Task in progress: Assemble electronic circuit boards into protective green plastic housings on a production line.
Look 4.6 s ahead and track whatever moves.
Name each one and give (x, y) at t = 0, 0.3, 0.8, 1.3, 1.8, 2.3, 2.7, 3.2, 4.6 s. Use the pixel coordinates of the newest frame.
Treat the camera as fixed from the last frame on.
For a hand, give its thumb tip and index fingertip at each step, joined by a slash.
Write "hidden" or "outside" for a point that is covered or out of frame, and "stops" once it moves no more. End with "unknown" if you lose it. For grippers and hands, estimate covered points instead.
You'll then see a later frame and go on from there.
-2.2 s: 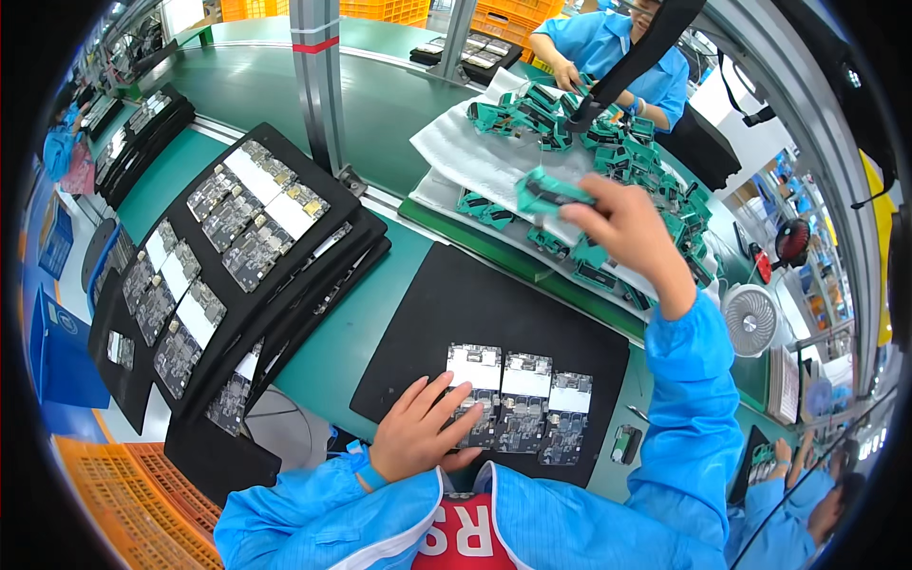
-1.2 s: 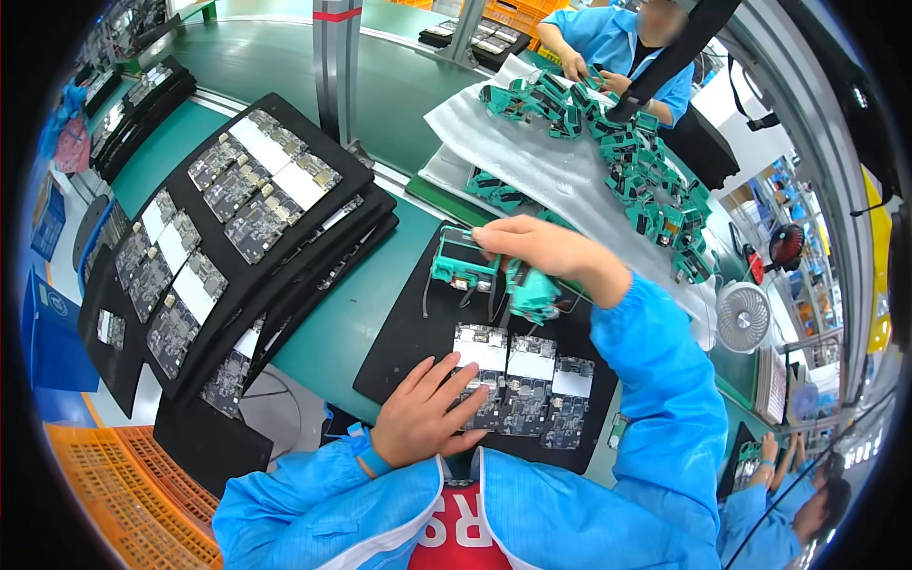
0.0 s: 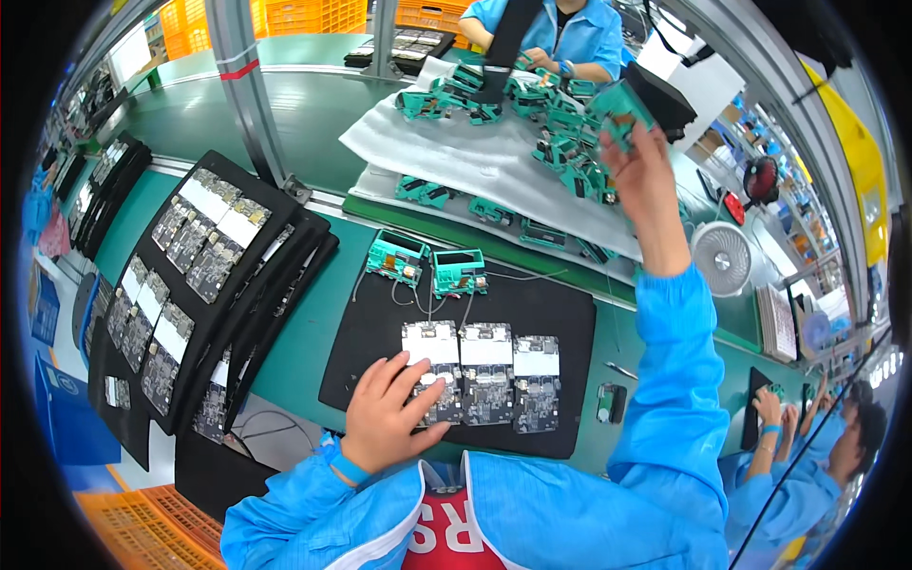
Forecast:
green plastic housing: (620, 114) (546, 305) (550, 301) (579, 315) (548, 306) (547, 305) (550, 309) (557, 315) (568, 315)
small black and green pressing tool: (610, 403) (610, 403) (610, 403) (611, 362) (584, 377) (517, 436) (520, 434) (567, 383) (615, 384)
left hand: (439, 425)/(441, 387) (474, 380)/(483, 345) (538, 314)/(530, 266) (554, 335)/(563, 284) (526, 330)/(536, 278) (527, 333)/(539, 281) (527, 334)/(542, 282) (528, 338)/(552, 288) (521, 294)/(528, 252)
right hand: (629, 130)/(632, 120) (560, 311)/(568, 274) (608, 400)/(630, 376) (604, 367)/(593, 340) (573, 388)/(583, 370) (517, 442)/(519, 426) (519, 439)/(522, 423) (555, 393)/(560, 374) (610, 386)/(615, 380)

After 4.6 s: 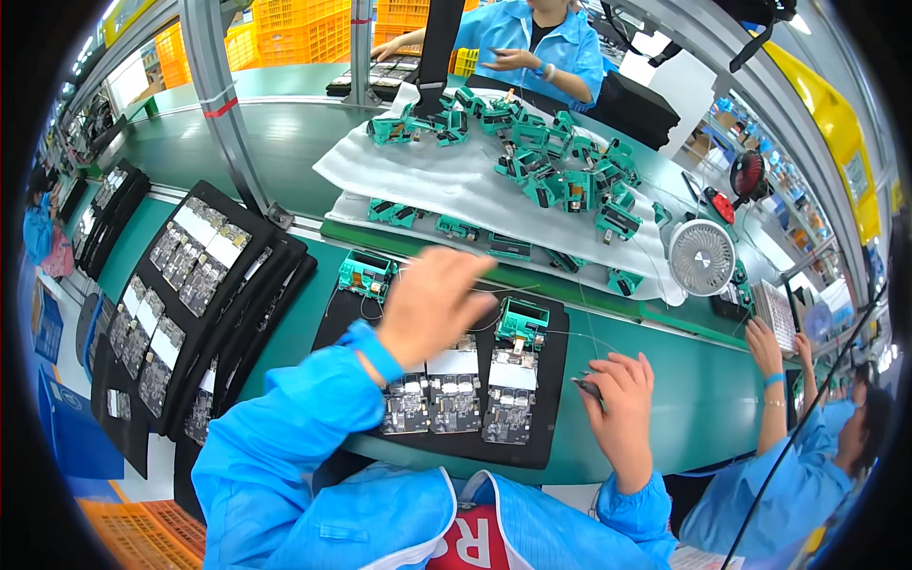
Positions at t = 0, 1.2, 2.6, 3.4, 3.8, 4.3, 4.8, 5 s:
green plastic housing: (366, 274) (366, 274) (366, 274) (366, 274) (366, 274) (377, 283) (397, 304) (400, 305)
green plastic housing: hidden (450, 298) (464, 308) (466, 309) (444, 310) stops
small black and green pressing tool: (587, 389) (474, 367) (464, 410) (459, 347) (460, 370) (431, 422) (423, 394) (427, 417)
left hand: (483, 303)/(485, 261) (448, 323)/(450, 272) (455, 337)/(465, 280) (440, 337)/(471, 284) (391, 268)/(379, 220) (375, 304)/(370, 257) (402, 334)/(390, 277) (403, 334)/(395, 279)
right hand: (585, 391)/(588, 384) (469, 378)/(478, 363) (461, 417)/(465, 401) (475, 353)/(470, 342) (458, 380)/(458, 367) (431, 431)/(426, 415) (426, 404)/(426, 389) (429, 426)/(424, 410)

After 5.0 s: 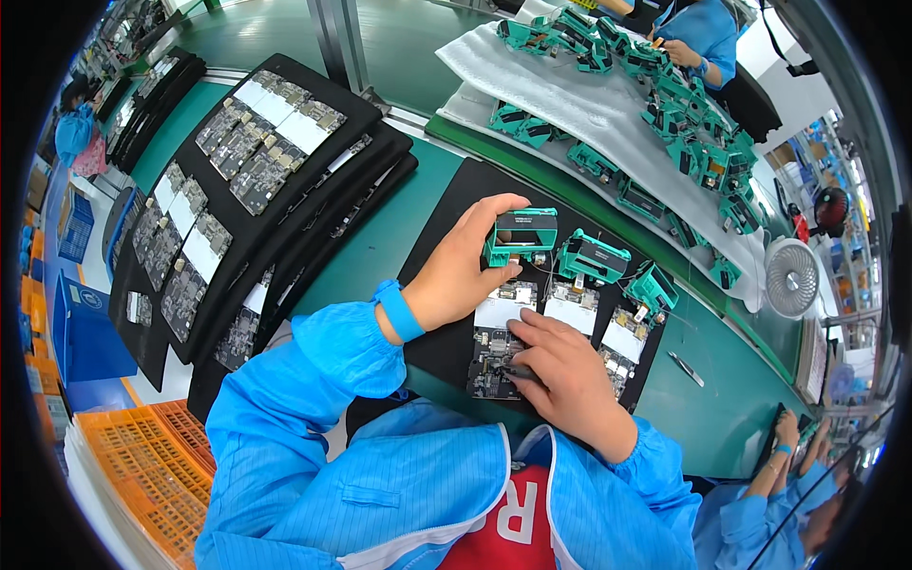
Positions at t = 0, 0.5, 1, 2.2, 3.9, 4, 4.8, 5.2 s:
green plastic housing: (522, 237) (521, 243) (533, 256) (540, 250) (529, 267) (583, 298) (734, 361) (753, 377)
green plastic housing: (593, 258) (593, 258) (593, 258) (593, 258) (620, 306) (667, 334) (752, 376) (767, 394)
green plastic housing: (651, 288) (651, 288) (651, 288) (651, 288) (684, 309) (713, 340) (768, 391) (775, 401)
circuit board with white strip: (500, 341) (500, 341) (500, 341) (500, 341) (521, 367) (572, 394) (722, 410) (740, 425)
circuit board with white strip: (567, 325) (567, 325) (567, 325) hidden (592, 375) (634, 402) (736, 416) (751, 431)
circuit board with white strip: (621, 346) (621, 346) (621, 346) hidden (652, 389) (688, 412) (750, 425) (761, 437)
black foam mat: (526, 306) (526, 306) (526, 306) (526, 306) (568, 345) (595, 371) (727, 403) (745, 414)
small black and green pressing tool: (520, 370) (521, 367) (523, 366) (564, 299) hidden hidden (672, 387) (672, 387)
left hand: (514, 270)/(523, 205) (513, 280)/(526, 214) (511, 285)/(534, 225) (527, 277)/(552, 199) (438, 256)/(438, 197) (487, 298)/(485, 232) (487, 385)/(504, 354) (438, 387)/(450, 359)
right hand: (518, 380)/(520, 362) (517, 376)/(524, 361) (519, 376)/(523, 357) (555, 303)/(555, 289) (618, 433)/(621, 402) (655, 440)/(652, 409) (743, 460)/(743, 461) (719, 321)/(721, 305)

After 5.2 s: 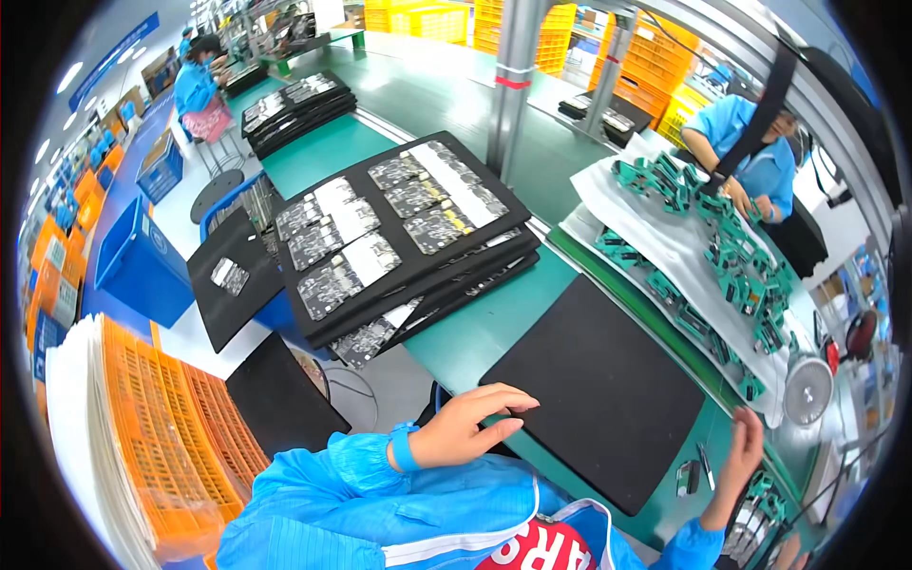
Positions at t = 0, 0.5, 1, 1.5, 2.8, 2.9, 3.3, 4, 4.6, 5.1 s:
metal tweezers: (705, 466) hidden hidden hidden hidden (705, 461) (709, 448) (662, 420) (647, 415) (632, 409)
circuit board with white strip: (348, 275) (348, 275) (348, 275) (365, 267) (569, 384) (574, 392) stops
circuit board with white strip: (430, 185) (430, 185) (430, 185) (432, 192) (598, 411) (605, 415) (622, 409) stops
circuit board with white strip: (456, 217) (456, 217) (456, 217) (456, 227) (630, 435) (638, 436) (655, 426) stops
left hand: (517, 425)/(533, 406) (376, 385)/(312, 329) (366, 352)/(309, 313) (359, 313)/(352, 281) (546, 429)/(564, 402) (549, 437)/(568, 409) (601, 470)/(632, 444) (607, 473)/(636, 455) (597, 476)/(628, 442) (588, 470)/(614, 436)
right hand: (739, 431)/(743, 417) (541, 377)/(532, 360) (553, 364)/(547, 346) (466, 181)/(489, 179) (699, 448)/(710, 445) (696, 461)/(708, 458) (703, 455)/(709, 458) (652, 435)/(660, 426) (639, 423)/(647, 419) (629, 419)/(637, 418)

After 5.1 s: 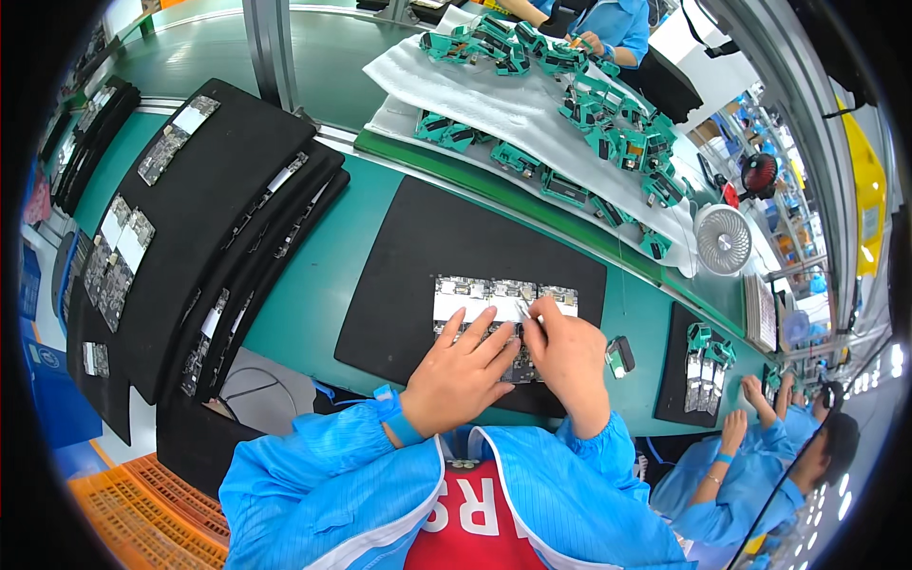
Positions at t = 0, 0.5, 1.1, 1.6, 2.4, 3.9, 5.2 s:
metal tweezers: (526, 313) (522, 308) (468, 304) hidden hidden hidden (660, 332)
green plastic housing: hidden hidden hidden hidden hidden (546, 250) (499, 216)
green plastic housing: hidden hidden hidden hidden hidden (586, 157) (538, 235)
right hand: (528, 319)/(536, 316) (522, 319)/(526, 304) (474, 315)/(482, 306) (471, 318)/(469, 297) (590, 144)/(602, 122) (498, 236)/(490, 198) (528, 245)/(558, 209)

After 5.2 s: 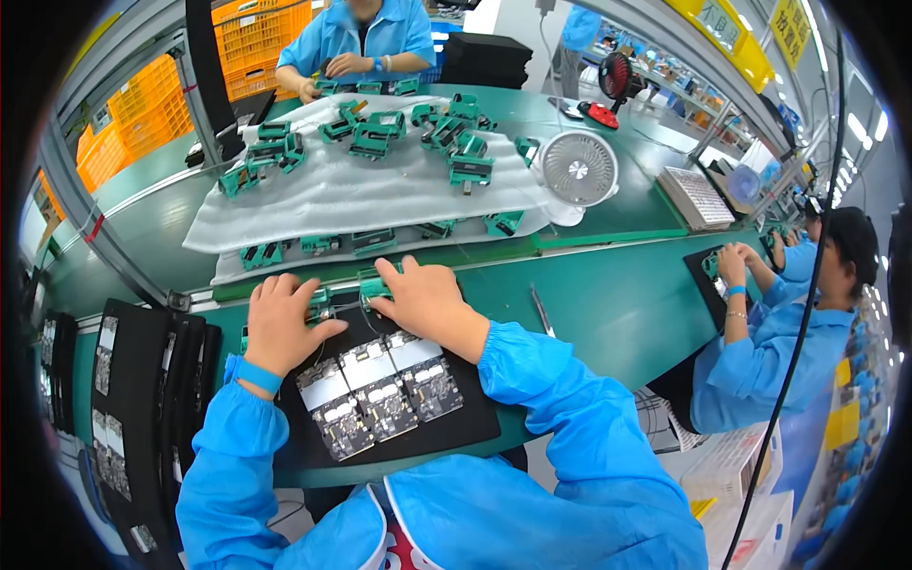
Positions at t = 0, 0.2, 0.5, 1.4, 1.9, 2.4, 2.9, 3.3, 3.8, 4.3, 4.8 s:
small black and green pressing tool: (509, 356) (509, 356) (509, 356) (439, 339) (450, 364) (441, 392) (451, 368) (414, 339) (425, 339) (441, 334) (427, 339)
green plastic housing: (376, 291) (385, 296) (385, 296) (405, 294) (399, 299) (399, 299) (412, 304) (413, 303) (427, 302) (426, 301) (414, 302)
left hand: (335, 324)/(316, 284) (372, 309)/(361, 255) (372, 275)/(366, 248) (412, 317)/(392, 268) (408, 328)/(388, 277) (410, 332)/(390, 278) (413, 329)/(403, 274) (406, 331)/(399, 272) (416, 336)/(415, 269) (412, 309)/(394, 260) (315, 286)/(321, 270)
right hand: (371, 306)/(381, 257) (393, 318)/(402, 269) (505, 335)/(515, 311) (435, 351)/(429, 334) (463, 374)/(450, 351) (450, 397)/(435, 378) (452, 377)/(443, 359) (432, 341)/(423, 333) (446, 339)/(433, 333) (457, 337)/(447, 328) (444, 342)/(435, 332)

